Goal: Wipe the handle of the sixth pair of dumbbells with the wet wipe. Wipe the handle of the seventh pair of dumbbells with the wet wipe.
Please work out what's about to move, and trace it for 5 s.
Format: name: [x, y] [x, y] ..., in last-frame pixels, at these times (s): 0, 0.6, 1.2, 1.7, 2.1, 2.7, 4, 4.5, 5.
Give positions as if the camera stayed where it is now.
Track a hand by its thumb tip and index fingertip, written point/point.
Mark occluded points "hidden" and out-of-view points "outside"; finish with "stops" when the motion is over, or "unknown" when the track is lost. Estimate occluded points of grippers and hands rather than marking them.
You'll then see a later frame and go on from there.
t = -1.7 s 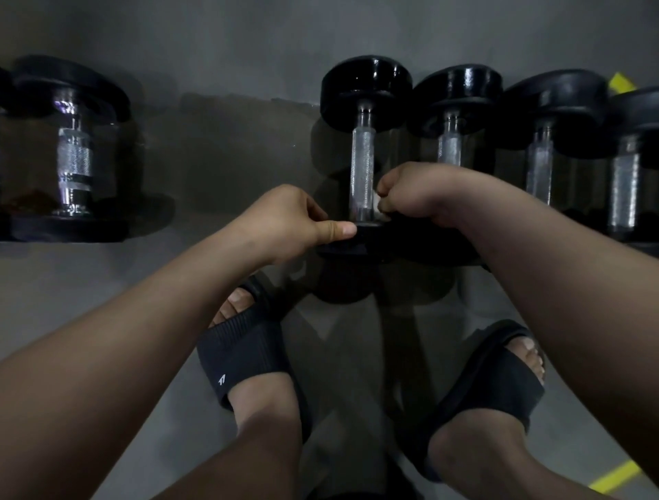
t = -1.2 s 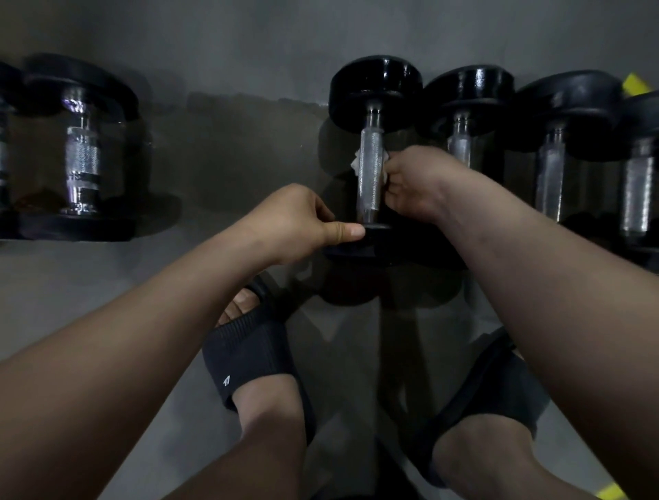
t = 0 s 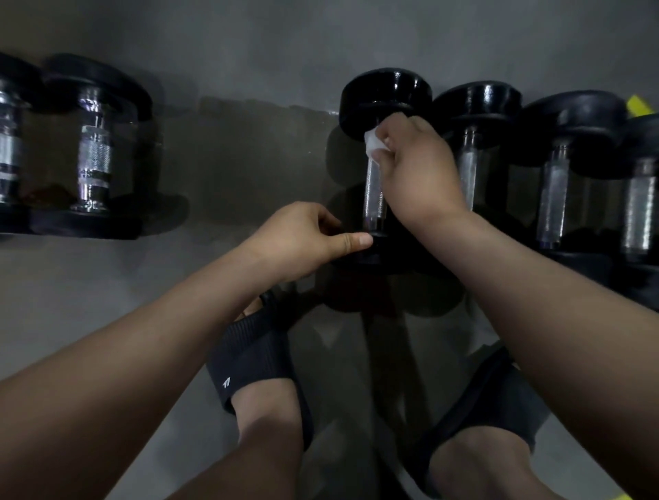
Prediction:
white wet wipe: [375, 144] [366, 157] [368, 209] [371, 202] [384, 190] [242, 158] [77, 117] [83, 126] [81, 144]
left hand: [372, 236]/[342, 231] [349, 243]/[341, 228] [347, 244]/[335, 233] [345, 244]/[334, 234] [346, 243]/[335, 231] [236, 161]/[221, 156] [28, 184]/[48, 183] [44, 191]/[55, 223] [47, 194]/[53, 221]
right hand: [382, 146]/[382, 139] [379, 151]/[369, 142] [376, 199]/[360, 206] [382, 199]/[373, 199] [387, 188]/[380, 185] [259, 144]/[272, 146] [84, 121]/[80, 116] [93, 139]/[80, 116] [87, 148]/[89, 144]

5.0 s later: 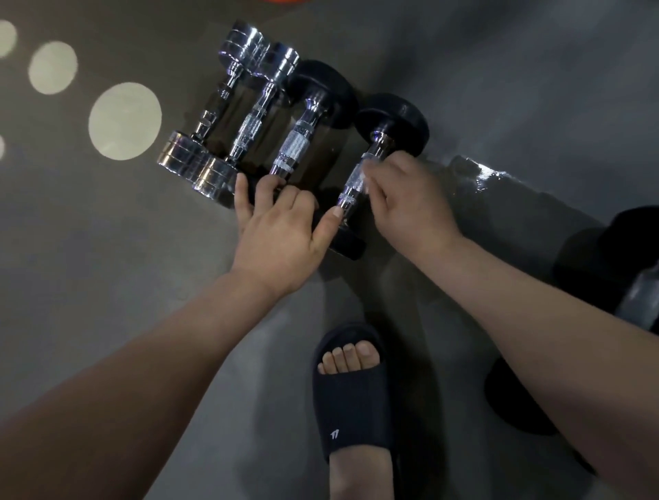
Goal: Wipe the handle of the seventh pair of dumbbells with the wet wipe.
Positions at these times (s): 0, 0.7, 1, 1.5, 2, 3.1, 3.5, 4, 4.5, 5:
white wet wipe: [366, 170] [371, 164] [360, 182] [351, 193] [364, 209] [367, 201] [390, 183] [387, 181] [380, 193] [403, 164]
small black dumbbell with chrome handle: [360, 177] [361, 177] [362, 175] [361, 175] [378, 182] [378, 183] [380, 187] [381, 188] [385, 188] [391, 191]
left hand: [333, 207]/[307, 221] [348, 232]/[305, 212] [351, 231]/[303, 198] [344, 232]/[291, 199] [368, 254]/[315, 208] [375, 258]/[318, 198] [380, 259]/[323, 195] [382, 259]/[325, 200] [370, 248]/[334, 211] [382, 255]/[340, 208]
right hand: [372, 177]/[368, 171] [378, 164]/[377, 163] [370, 186]/[360, 181] [361, 194]/[348, 186] [381, 213]/[362, 203] [383, 209]/[370, 201] [405, 191]/[393, 169] [400, 193]/[389, 185] [398, 201]/[384, 188] [422, 174]/[415, 172]

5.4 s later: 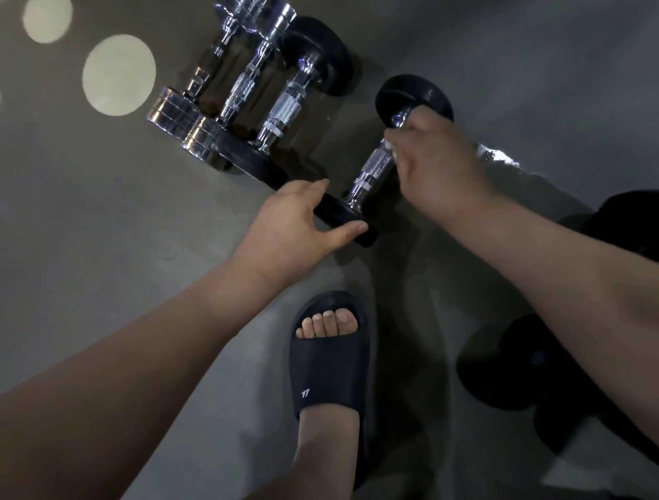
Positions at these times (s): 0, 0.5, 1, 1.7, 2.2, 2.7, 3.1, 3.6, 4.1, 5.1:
white wet wipe: [389, 145] [350, 190] [387, 154] [397, 157] [386, 190] [388, 201] [408, 192] [427, 158] [433, 171] [411, 211]
small black dumbbell with chrome handle: [379, 163] [378, 160] [376, 162] [388, 169] [396, 174] [403, 178] [410, 182] [413, 183] [416, 188] [424, 192]
left hand: [362, 224]/[325, 174] [354, 226]/[323, 179] [351, 218]/[321, 178] [370, 232]/[346, 203] [364, 229]/[348, 199] [376, 237]/[339, 212] [391, 248]/[346, 219] [393, 251]/[348, 220] [400, 260]/[355, 225] [397, 252]/[362, 229]
right hand: [403, 144]/[399, 141] [358, 203]/[348, 203] [393, 155]/[387, 148] [401, 151]/[396, 153] [391, 188]/[387, 189] [396, 200]/[388, 203] [419, 190]/[405, 187] [443, 160]/[437, 146] [441, 168]/[429, 155] [417, 207]/[399, 199]

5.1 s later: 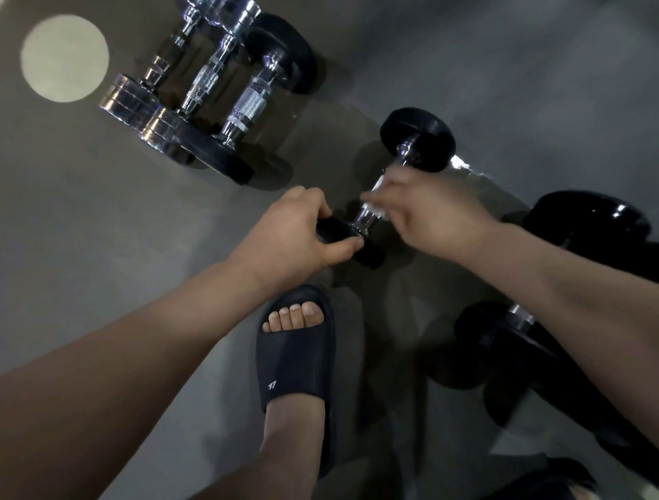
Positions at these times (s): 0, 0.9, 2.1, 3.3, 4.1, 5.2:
white wet wipe: [373, 206] [410, 173] [417, 178] [383, 236] [401, 235] [434, 215]
small black dumbbell with chrome handle: [384, 189] [396, 196] [404, 201] [413, 205] [423, 212] [433, 223]
left hand: [360, 246]/[327, 224] [365, 244]/[343, 232] [380, 256]/[362, 233] [386, 266]/[362, 235] [382, 263]/[382, 250] [402, 274]/[404, 263]
right hand: [378, 203]/[362, 195] [422, 177]/[414, 151] [430, 184]/[424, 170] [401, 243]/[391, 243] [416, 241]/[404, 239] [448, 216]/[439, 208]

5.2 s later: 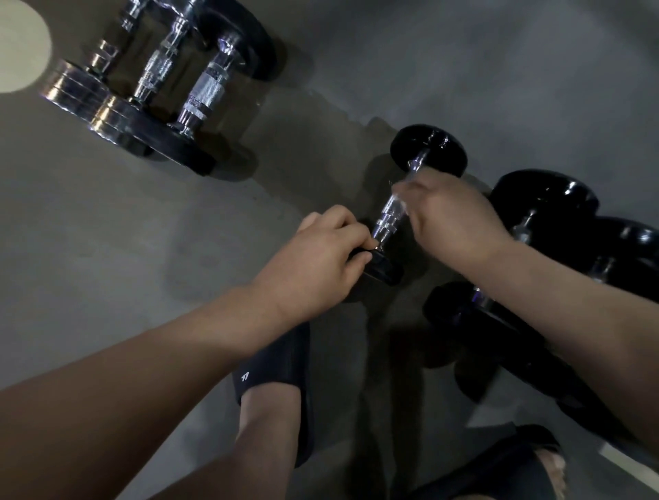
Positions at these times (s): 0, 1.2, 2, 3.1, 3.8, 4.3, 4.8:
white wet wipe: [398, 198] [386, 234] [413, 218] [434, 198] [424, 206] [422, 224] [431, 240]
small black dumbbell with chrome handle: [396, 206] [408, 210] [415, 215] [425, 222] [428, 223] stops
left hand: [367, 257]/[370, 247] [372, 269]/[364, 253] [387, 276]/[384, 262] [379, 284]/[405, 263] [376, 277]/[395, 270] [389, 275]/[394, 276] [385, 276]/[391, 276]
right hand: [411, 199]/[404, 192] [398, 245]/[394, 248] [418, 224]/[407, 213] [449, 207]/[440, 197] [439, 212]/[432, 208] [433, 229]/[431, 232] [434, 240]/[435, 241]

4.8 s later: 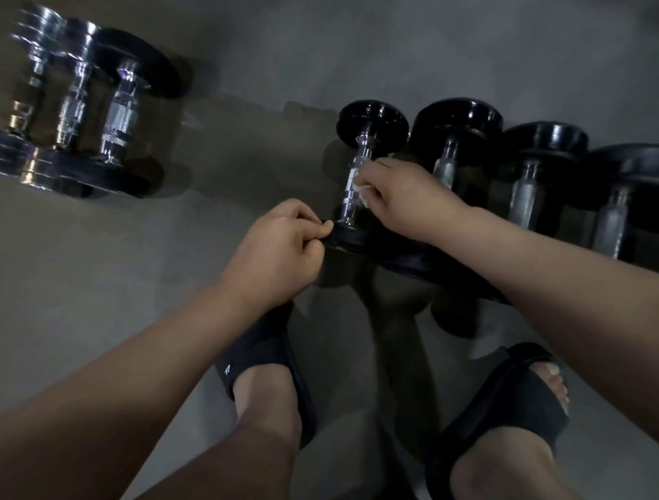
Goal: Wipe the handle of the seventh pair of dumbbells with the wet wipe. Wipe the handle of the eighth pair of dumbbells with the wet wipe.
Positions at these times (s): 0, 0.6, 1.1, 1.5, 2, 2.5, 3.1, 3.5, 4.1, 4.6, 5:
white wet wipe: [360, 192] [378, 167] [367, 189] [378, 171] hidden hidden hidden hidden hidden hidden [307, 218]
small black dumbbell with chrome handle: [356, 180] [361, 180] [359, 180] [369, 189] stops
left hand: [319, 233]/[329, 234] [334, 236]/[331, 243] [333, 234]/[324, 249] [333, 204]/[339, 204] unknown
right hand: [362, 191]/[365, 192] [379, 154]/[380, 163] [370, 189]/[368, 187] [384, 169]/[382, 161] unknown

